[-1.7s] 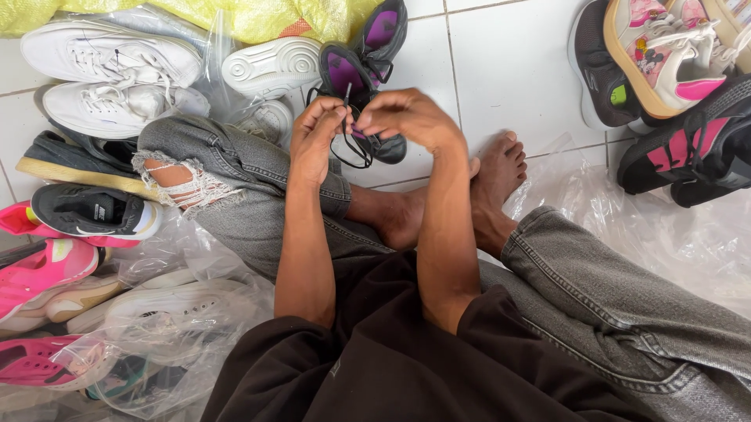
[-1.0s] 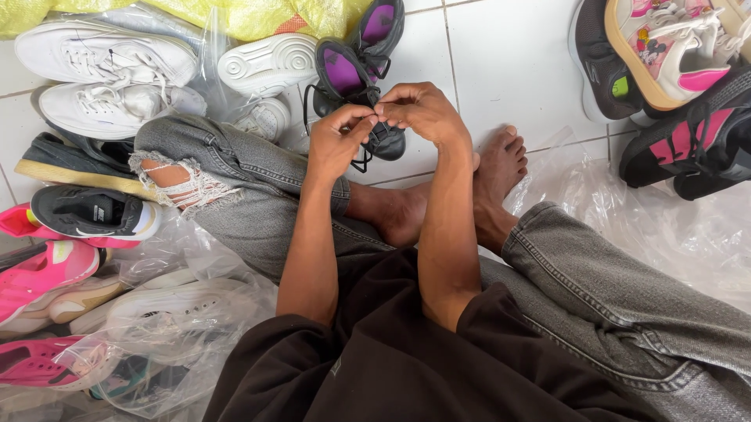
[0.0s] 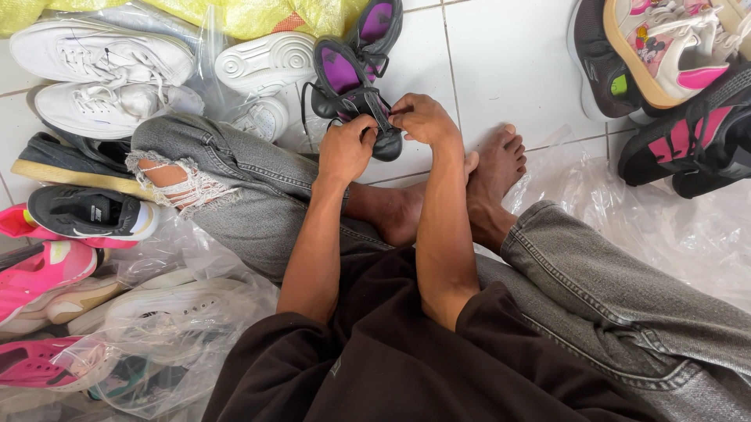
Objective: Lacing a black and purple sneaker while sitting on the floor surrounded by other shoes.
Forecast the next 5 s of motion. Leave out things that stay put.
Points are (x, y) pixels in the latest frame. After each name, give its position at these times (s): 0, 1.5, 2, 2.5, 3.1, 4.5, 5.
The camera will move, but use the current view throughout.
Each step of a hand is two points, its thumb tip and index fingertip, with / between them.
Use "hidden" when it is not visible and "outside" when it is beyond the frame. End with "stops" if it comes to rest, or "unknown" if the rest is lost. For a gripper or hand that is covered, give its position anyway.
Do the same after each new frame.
black shoelace: (383, 115) (389, 120) (394, 118) (396, 130) (386, 126) stops
left hand: (371, 129)/(377, 126) (374, 128)/(379, 127) (374, 129)/(379, 134) (366, 125)/(377, 125) (356, 129)/(360, 145) (336, 100)/(350, 115) (340, 104)/(353, 107)
right hand: (394, 123)/(392, 114) (406, 112)/(401, 115) (416, 96)/(408, 94) (393, 114)/(401, 119) (400, 113)/(399, 117) (389, 125)/(401, 127) (400, 124)/(402, 127)

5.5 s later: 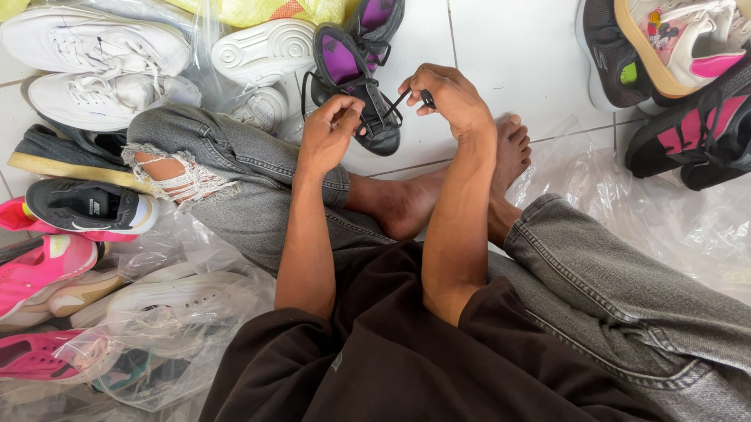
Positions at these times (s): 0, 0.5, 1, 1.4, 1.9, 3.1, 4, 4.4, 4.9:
black shoelace: (391, 110) (401, 117) (403, 125) (403, 110) (409, 113) (409, 93) (410, 88) (410, 121) (406, 119)
left hand: (358, 108)/(365, 113) (368, 119)/(373, 115) (362, 115)/(372, 108) (353, 116)/(369, 109) (352, 121)/(368, 113) (356, 121)/(375, 108) (384, 123)/(392, 110) (393, 113)/(392, 112) (392, 116)/(393, 111)
right hand: (419, 85)/(413, 99) (413, 73)/(421, 85) (400, 123)/(405, 126) (412, 107)/(414, 115) (401, 86)/(398, 98) (406, 117)/(403, 114) (404, 122)/(401, 116) (385, 93)/(383, 102) (393, 85)/(387, 89)

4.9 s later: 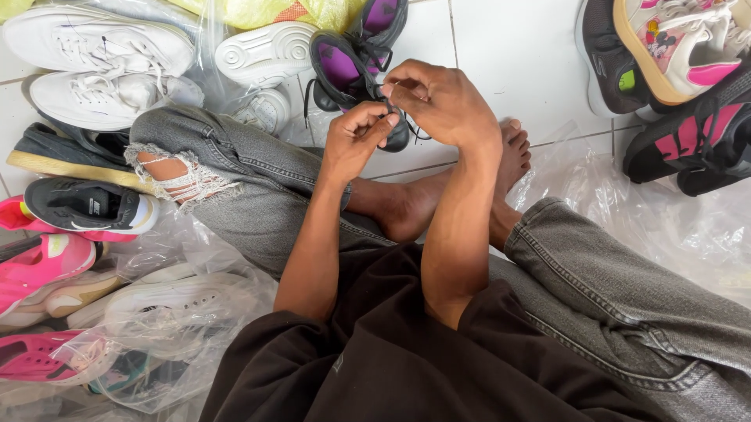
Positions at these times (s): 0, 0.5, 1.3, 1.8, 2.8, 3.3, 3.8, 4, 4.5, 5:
black shoelace: (407, 123) (387, 97) (402, 97) (417, 81) (404, 99) (438, 117) (428, 102) (425, 106) (395, 139) (395, 135)
left hand: (393, 120)/(394, 114) (367, 107)/(378, 105) (364, 104)/(375, 110) (361, 100)/(372, 109) (400, 134)/(406, 143) (416, 172)/(413, 184) (387, 167)/(384, 176) (389, 148)/(388, 146) (381, 106)/(383, 115) (365, 99)/(365, 124)
right hand: (395, 89)/(389, 93) (408, 114)/(384, 108) (406, 72)/(403, 48) (449, 44)/(457, 19) (412, 58)/(409, 30) (481, 18)/(484, 13) (474, 15)/(477, 13) (448, 34)/(448, 34) (389, 109)/(387, 110) (393, 97)/(394, 93)

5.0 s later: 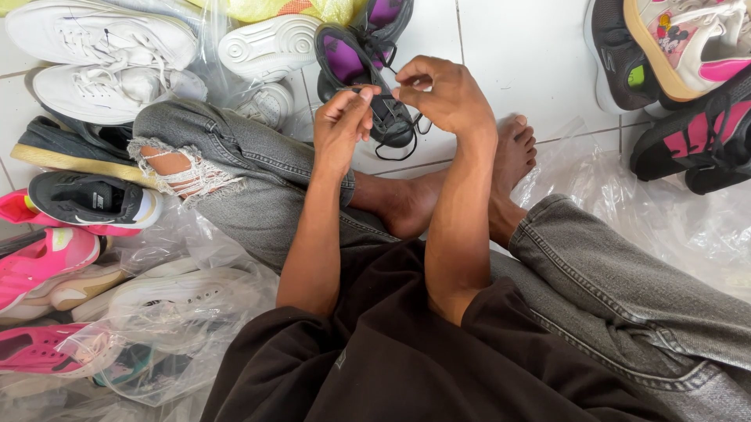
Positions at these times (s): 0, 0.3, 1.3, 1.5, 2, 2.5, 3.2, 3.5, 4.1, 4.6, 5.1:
black shoelace: (398, 131) (399, 140) (399, 144) (398, 144) (418, 89) (417, 87) (393, 145) (394, 145) (392, 147) (391, 144) (398, 120)
left hand: (368, 94)/(367, 120) (378, 102)/(385, 118) (353, 108)/(357, 99) (352, 108)/(356, 100) (352, 107)/(355, 100) (352, 110)/(355, 102) (355, 101)/(362, 91) (341, 112)/(348, 111) (355, 122)/(356, 124) (343, 106)/(346, 107) (331, 91)/(332, 99)
right hand: (396, 93)/(397, 88) (372, 100)/(368, 96) (387, 116)/(377, 119) (387, 121)/(372, 124) (390, 121)/(370, 125) (387, 123)/(370, 131) (378, 120)/(371, 124) (378, 118)/(365, 122) (380, 123)/(370, 121) (387, 121)/(376, 121) (394, 89)/(402, 102)

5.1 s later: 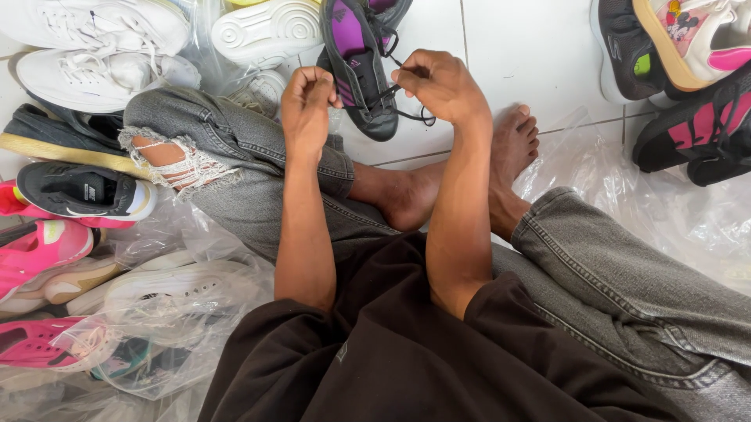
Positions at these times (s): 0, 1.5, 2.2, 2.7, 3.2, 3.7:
black shoelace: (399, 108) (397, 108) (383, 105) (382, 104) (379, 105) (374, 103)
left hand: (330, 77)/(332, 85) (361, 105)/(349, 107) (345, 100)/(356, 104) (359, 114)/(348, 113) (339, 101)/(339, 101) (332, 89)/(333, 81)
right hand: (396, 75)/(404, 89) (397, 81)/(397, 99) (393, 86)/(395, 107) (388, 93)/(389, 108) (389, 96)/(387, 109) (385, 97)/(382, 109)

